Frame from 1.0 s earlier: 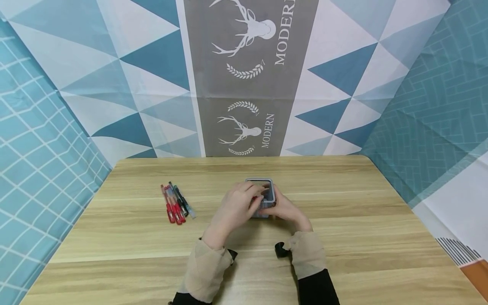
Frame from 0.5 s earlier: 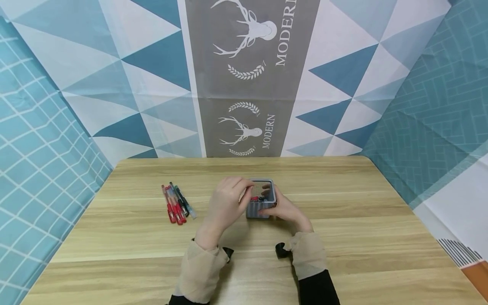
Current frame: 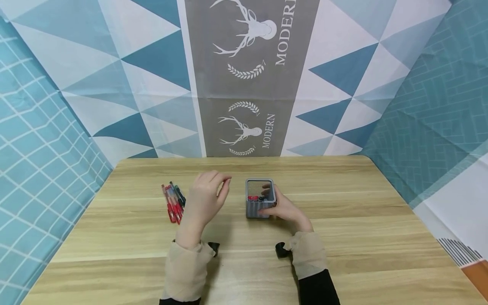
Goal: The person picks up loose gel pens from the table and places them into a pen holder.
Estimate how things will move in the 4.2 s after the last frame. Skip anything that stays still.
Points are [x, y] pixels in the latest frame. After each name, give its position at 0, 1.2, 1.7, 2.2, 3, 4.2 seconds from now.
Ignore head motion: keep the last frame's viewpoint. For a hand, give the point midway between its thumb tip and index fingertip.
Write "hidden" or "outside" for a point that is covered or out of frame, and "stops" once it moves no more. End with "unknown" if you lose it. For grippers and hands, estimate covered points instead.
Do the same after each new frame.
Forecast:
left hand: [225, 180] [193, 198] [189, 209] [188, 219] [188, 218] [185, 202]

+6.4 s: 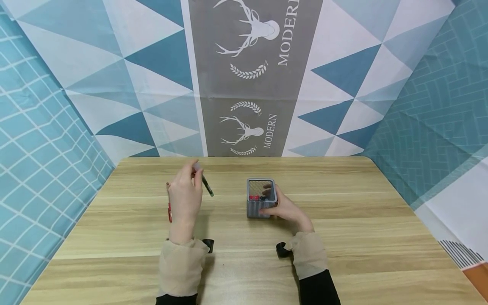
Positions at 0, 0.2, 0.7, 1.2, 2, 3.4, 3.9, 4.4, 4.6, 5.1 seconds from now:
green pen with pale blue cap: [204, 180] [212, 179] [228, 174] [250, 181] hidden hidden hidden hidden hidden [268, 198]
left hand: [194, 165] [202, 164] [219, 166] [244, 175] [269, 191] [267, 198] [267, 199] [267, 198] [267, 197] [264, 194]

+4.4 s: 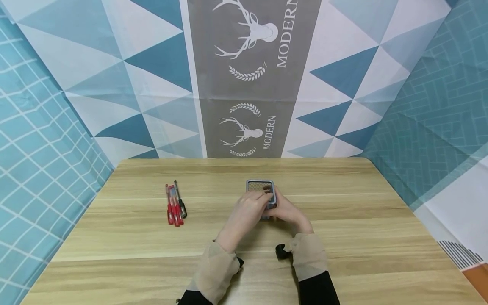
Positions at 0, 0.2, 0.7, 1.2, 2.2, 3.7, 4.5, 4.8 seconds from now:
left hand: [266, 199] [266, 198] [263, 195] [239, 179] [187, 186] [179, 211] stops

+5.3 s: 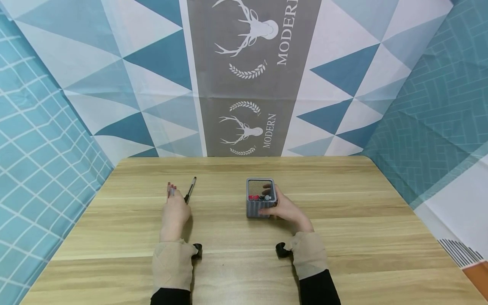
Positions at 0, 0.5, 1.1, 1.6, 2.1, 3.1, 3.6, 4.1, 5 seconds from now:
black gel pen: [189, 192] [184, 188] [185, 188] [195, 179] [210, 179] [243, 181] [250, 184] [253, 187] hidden
left hand: [175, 203] [168, 191] [172, 176] [186, 171] [200, 166] [235, 172] [247, 178] [251, 182] [248, 191]

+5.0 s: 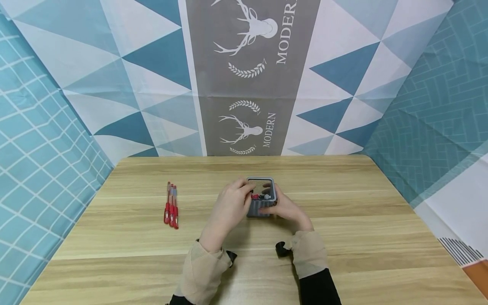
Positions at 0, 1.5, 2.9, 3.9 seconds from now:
red gel pen: [175, 208] [175, 208] hidden [182, 195]
red gel pen: [172, 206] [172, 206] hidden [180, 193]
red gel pen: [167, 204] [167, 204] hidden [177, 194]
left hand: [248, 191] [244, 182] [183, 202] [172, 211]

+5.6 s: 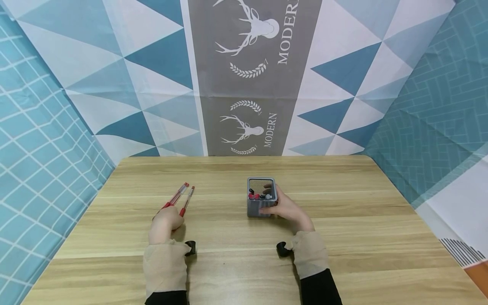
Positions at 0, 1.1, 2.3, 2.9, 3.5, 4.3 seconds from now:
red gel pen: hidden [183, 189] [203, 173] [220, 172] [248, 181] [255, 188]

